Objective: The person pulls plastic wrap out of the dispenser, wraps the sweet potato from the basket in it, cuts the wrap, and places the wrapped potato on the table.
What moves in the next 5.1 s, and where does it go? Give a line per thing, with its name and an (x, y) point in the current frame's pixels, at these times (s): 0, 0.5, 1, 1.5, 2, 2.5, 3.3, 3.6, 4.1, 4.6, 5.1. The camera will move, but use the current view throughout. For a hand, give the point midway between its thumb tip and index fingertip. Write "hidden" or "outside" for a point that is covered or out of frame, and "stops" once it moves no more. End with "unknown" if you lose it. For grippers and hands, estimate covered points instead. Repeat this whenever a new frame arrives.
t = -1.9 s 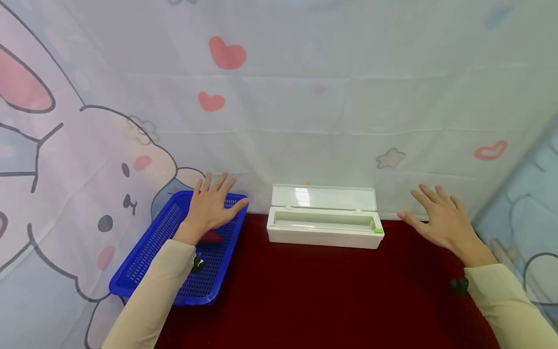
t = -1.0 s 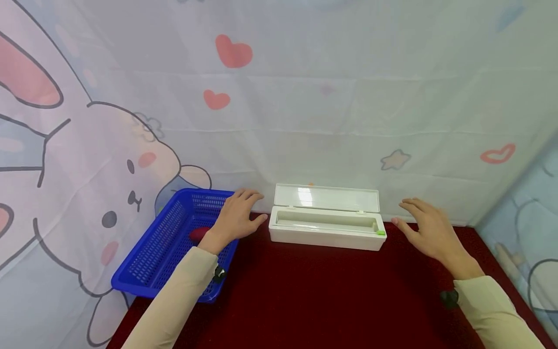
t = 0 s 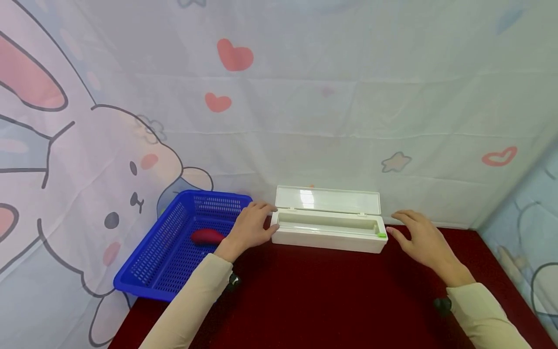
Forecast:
right hand: (382, 220) (377, 225) (371, 229) (370, 231) (368, 233) (366, 233) (367, 229) stops

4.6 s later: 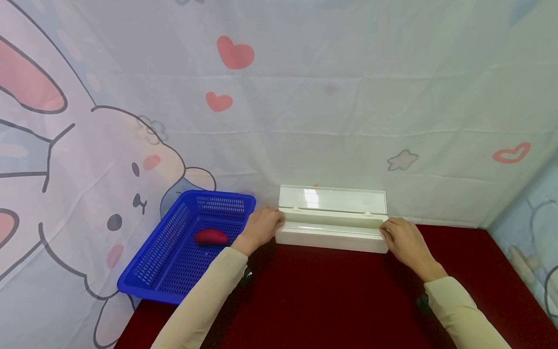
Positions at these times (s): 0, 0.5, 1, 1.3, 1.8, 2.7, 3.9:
clear plastic wrap: (332, 227) (333, 227) (332, 225) (332, 224) (333, 222) (334, 219) (334, 214)
left hand: (280, 220) (281, 217) (281, 214) (280, 213) (280, 210) (280, 204) (278, 196)
right hand: (372, 227) (375, 228) (376, 225) (377, 224) (378, 220) (380, 214) (384, 204)

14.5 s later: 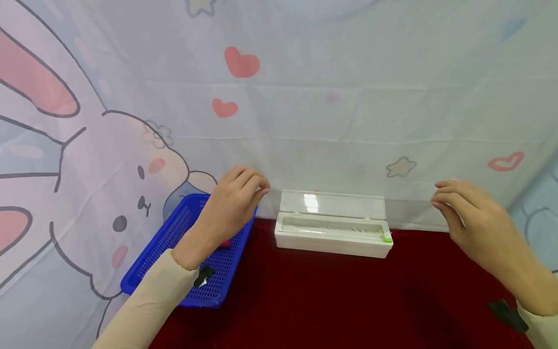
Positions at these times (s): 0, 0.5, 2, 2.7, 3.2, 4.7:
clear plastic wrap: (338, 210) (337, 217) (339, 233) (338, 239) (337, 244) (335, 256)
left hand: (266, 189) (263, 199) (266, 215) (267, 222) (266, 227) (268, 242)
right hand: (423, 200) (425, 212) (425, 232) (420, 240) (416, 247) (404, 264)

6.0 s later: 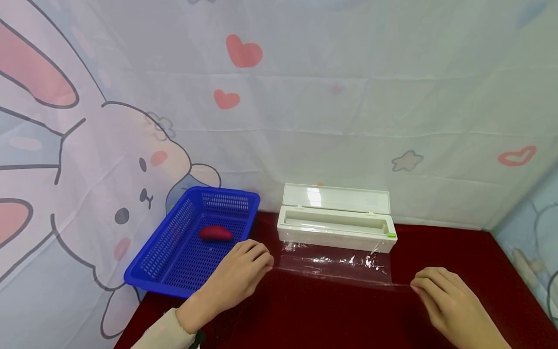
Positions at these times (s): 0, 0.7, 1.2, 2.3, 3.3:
clear plastic wrap: (336, 262) (335, 268) (335, 273) (335, 286) (335, 295)
left hand: (269, 259) (269, 269) (270, 278) (271, 296) (270, 310)
right hand: (402, 283) (398, 295) (396, 304) (389, 325) (384, 338)

